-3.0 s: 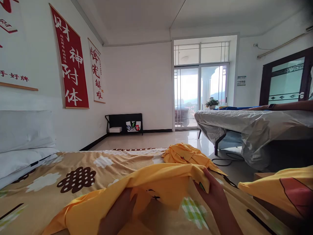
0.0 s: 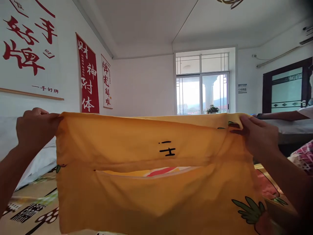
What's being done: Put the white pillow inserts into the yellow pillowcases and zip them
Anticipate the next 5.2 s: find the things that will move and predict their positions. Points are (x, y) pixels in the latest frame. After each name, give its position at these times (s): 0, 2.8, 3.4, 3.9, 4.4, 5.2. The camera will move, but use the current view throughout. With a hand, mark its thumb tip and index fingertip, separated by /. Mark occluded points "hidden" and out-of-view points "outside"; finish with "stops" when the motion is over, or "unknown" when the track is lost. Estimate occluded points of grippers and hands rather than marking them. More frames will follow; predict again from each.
yellow pillowcase with carrot print: (156, 176) (157, 217) (155, 221) (158, 226) (152, 222) (151, 219)
left hand: (65, 113)/(56, 118) (117, 227)/(123, 211) unknown
right hand: (240, 115)/(239, 115) (201, 227)/(197, 210) outside (153, 224)/(150, 206) (214, 230)/(210, 215) outside/(156, 224)

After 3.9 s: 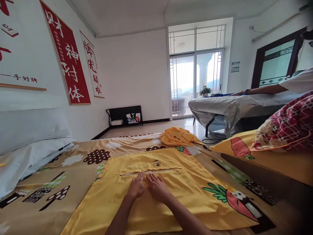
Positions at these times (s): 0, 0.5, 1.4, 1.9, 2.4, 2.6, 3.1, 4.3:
yellow pillowcase with carrot print: (154, 189) (149, 188) (148, 185) (149, 184) (151, 185) (151, 185) (151, 179) (151, 182)
left hand: (141, 185)/(144, 175) (91, 204)/(95, 193) (138, 207)/(140, 195) unknown
right hand: (150, 189)/(147, 177) (199, 186)/(196, 177) (154, 204)/(152, 188) (149, 207)/(143, 200) (167, 197)/(163, 186) (152, 174)/(149, 169) (169, 156)/(170, 152) (175, 156)/(176, 152)

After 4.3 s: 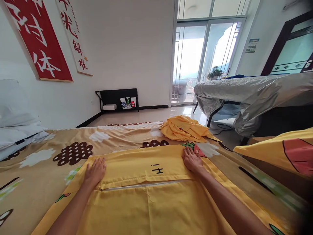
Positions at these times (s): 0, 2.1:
right hand: (181, 155)/(182, 149) (160, 222)/(162, 215)

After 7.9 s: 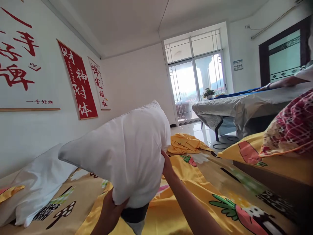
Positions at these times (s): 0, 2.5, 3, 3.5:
white pillow insert: (127, 153) (140, 166) (164, 147) (166, 160)
left hand: (128, 192)/(126, 190) (123, 180)/(118, 172) (147, 166)/(141, 158) unknown

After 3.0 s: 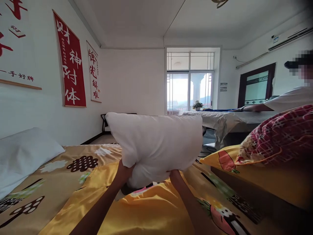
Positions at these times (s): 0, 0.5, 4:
white pillow insert: (156, 147) (160, 157) (161, 168)
right hand: (166, 169)/(162, 162) (148, 146)/(149, 121) (130, 174)/(126, 169)

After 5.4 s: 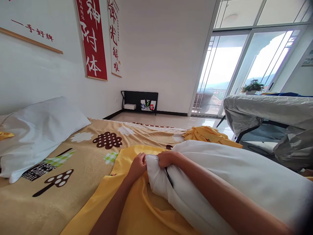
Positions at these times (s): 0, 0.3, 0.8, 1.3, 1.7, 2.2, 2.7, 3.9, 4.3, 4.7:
yellow pillowcase with carrot print: (137, 206) (139, 208) (138, 213) (142, 213) (141, 222) (143, 219) outside outside outside outside
white pillow insert: (227, 186) (230, 186) (233, 189) (238, 189) (241, 195) (241, 198) (264, 206) (276, 213) (270, 205) hidden
left hand: (148, 161)/(145, 163) (148, 162)/(149, 164) (149, 162)/(149, 168) (151, 163)/(149, 168) (154, 160)/(150, 165) (154, 162)/(152, 166) (167, 211)/(170, 216) (161, 207)/(164, 208) (166, 205)/(165, 211) (191, 191)/(183, 197)
right hand: (163, 168)/(158, 164) (163, 165)/(158, 159) (165, 199)/(156, 181) (166, 171)/(162, 166) (158, 188)/(156, 185) (159, 174)/(156, 168) (173, 176)/(167, 173) (165, 195)/(160, 195) (199, 216)/(180, 202) unknown

